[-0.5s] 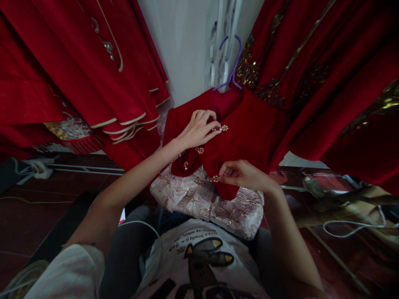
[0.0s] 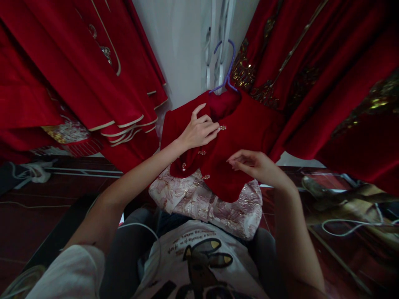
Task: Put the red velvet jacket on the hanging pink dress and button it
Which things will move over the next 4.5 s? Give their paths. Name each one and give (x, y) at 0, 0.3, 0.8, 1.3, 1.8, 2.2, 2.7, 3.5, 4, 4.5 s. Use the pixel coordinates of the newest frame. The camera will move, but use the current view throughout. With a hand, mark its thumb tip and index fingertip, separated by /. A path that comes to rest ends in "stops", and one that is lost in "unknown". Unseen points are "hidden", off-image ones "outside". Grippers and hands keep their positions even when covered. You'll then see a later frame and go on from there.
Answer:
red velvet jacket: (219, 143) (220, 143) (218, 112) (217, 111) (220, 132) (164, 164) stops
pink brocade dress: (204, 203) (204, 203) (204, 203) (210, 179) (212, 179) (212, 180) (211, 181) (210, 190) stops
purple hanger: (226, 82) (226, 82) (226, 82) (226, 82) (226, 82) (226, 82) (226, 82) (220, 82) stops
left hand: (216, 131)/(218, 132) (218, 131)/(220, 129) (193, 119)/(187, 121) (189, 109)/(184, 111) (181, 112)/(179, 113) (176, 112)/(177, 109) (161, 127)/(157, 133) (205, 143)/(202, 144) (200, 145)/(197, 144) (202, 147)/(198, 147)
right hand: (231, 164)/(228, 164) (233, 118)/(225, 113) (237, 119)/(256, 111) (254, 112)/(264, 126) (269, 118)/(268, 117) (279, 114)/(274, 115) (295, 138)/(291, 139) (264, 143)/(263, 149) (282, 145)/(281, 151) (286, 131)/(284, 135)

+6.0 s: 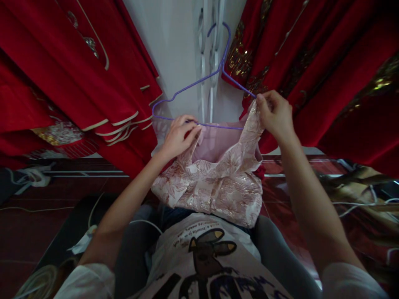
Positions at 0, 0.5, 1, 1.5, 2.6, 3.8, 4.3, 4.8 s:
red velvet jacket: (163, 160) (163, 160) (163, 160) (164, 158) (151, 141) (187, 124) (202, 108) (215, 106)
pink brocade dress: (212, 178) (210, 174) (209, 172) (211, 173) (213, 174) (209, 194) stops
left hand: (199, 129)/(198, 132) (155, 121)/(156, 126) (166, 97)/(166, 103) (168, 146)/(168, 142) (164, 101)/(165, 97) (184, 100)/(185, 102) (179, 99)/(180, 96) (180, 101)/(180, 94)
right hand: (259, 97)/(256, 102) (264, 96)/(265, 94) (262, 98)/(263, 95) (258, 99)/(260, 100) (270, 96)/(270, 91) (227, 86)/(232, 98) (234, 94)/(236, 90) (292, 92)/(289, 82)

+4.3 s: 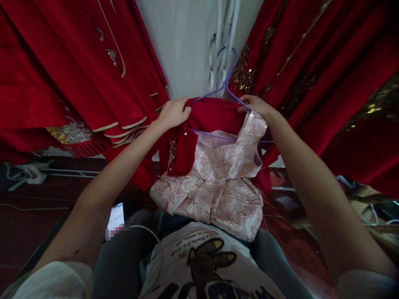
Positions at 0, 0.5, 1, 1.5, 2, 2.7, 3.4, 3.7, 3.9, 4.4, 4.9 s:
red velvet jacket: (209, 119) (221, 117) (224, 119) (221, 120) (226, 143) (226, 146) (226, 147) (226, 148) (226, 147) (227, 144) (226, 144)
left hand: (187, 108)/(188, 105) (188, 111)/(188, 104) (190, 115)/(190, 104) (195, 133)/(195, 128) (212, 130)/(213, 124) (215, 139)/(216, 136) (220, 140)/(220, 140) (219, 139)/(219, 140) (220, 139)/(219, 142) (211, 147)/(214, 140) (187, 149)/(185, 146)
right hand: (238, 107)/(240, 104) (293, 109)/(290, 100) (268, 131)/(275, 124) (236, 132)/(245, 128) (219, 141)/(221, 137) (224, 135)/(224, 130) (223, 137)/(224, 128) (222, 138)/(223, 129) (222, 138)/(223, 129) (210, 163)/(211, 143) (247, 151)/(256, 146)

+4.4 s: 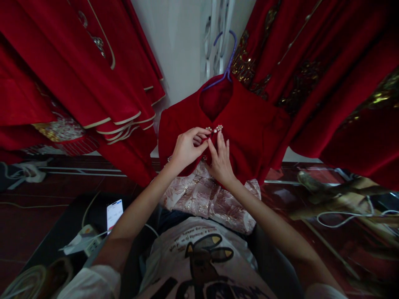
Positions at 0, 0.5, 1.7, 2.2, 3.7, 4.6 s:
left hand: (208, 142)/(211, 135) (184, 144)/(181, 141) (186, 145)/(188, 143) (187, 146)/(188, 142) (187, 172)/(190, 168) (188, 168)/(189, 169)
right hand: (207, 158)/(208, 138) (245, 146)/(254, 140) (191, 148)/(191, 144) (191, 145)/(190, 143) (199, 171)/(199, 165) (194, 167)/(192, 165)

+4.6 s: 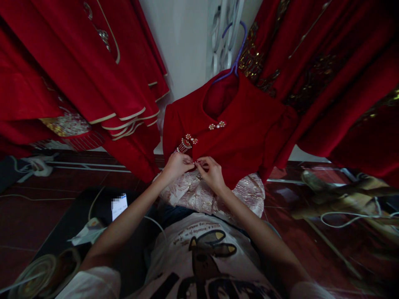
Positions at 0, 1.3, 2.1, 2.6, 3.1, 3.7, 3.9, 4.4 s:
left hand: (193, 165)/(193, 166) (191, 164)/(190, 160) (197, 165)/(193, 165) (193, 141)/(194, 139) (194, 142)/(194, 144) (221, 129)/(219, 123) (222, 128)/(220, 126) (221, 124)/(221, 122)
right hand: (198, 164)/(196, 162) (211, 156)/(209, 155) (199, 165)/(203, 165) (208, 173)/(213, 169) (210, 172)/(215, 168) (217, 179)/(221, 173) (220, 175)/(221, 170) (229, 122)/(221, 113)

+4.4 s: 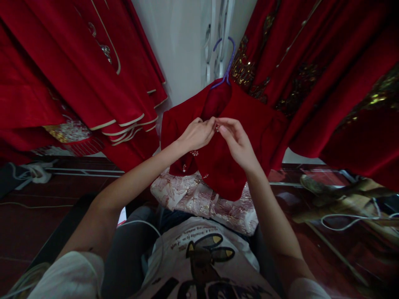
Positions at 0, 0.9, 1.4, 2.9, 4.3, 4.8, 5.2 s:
red velvet jacket: (221, 143) (218, 109) (219, 123) (228, 138) stops
pink brocade dress: (203, 202) (210, 180) (211, 180) (213, 180) (210, 180) (209, 185) (210, 184)
left hand: (215, 129)/(216, 126) (183, 117)/(178, 106) (168, 118)/(170, 114) (178, 140)/(179, 138) (169, 125)/(172, 121) (187, 132)/(186, 135) unknown
right hand: (221, 127)/(214, 119) (253, 115)/(266, 112) (267, 110)/(273, 124) (272, 111)/(271, 119) (286, 130)/(284, 134) unknown

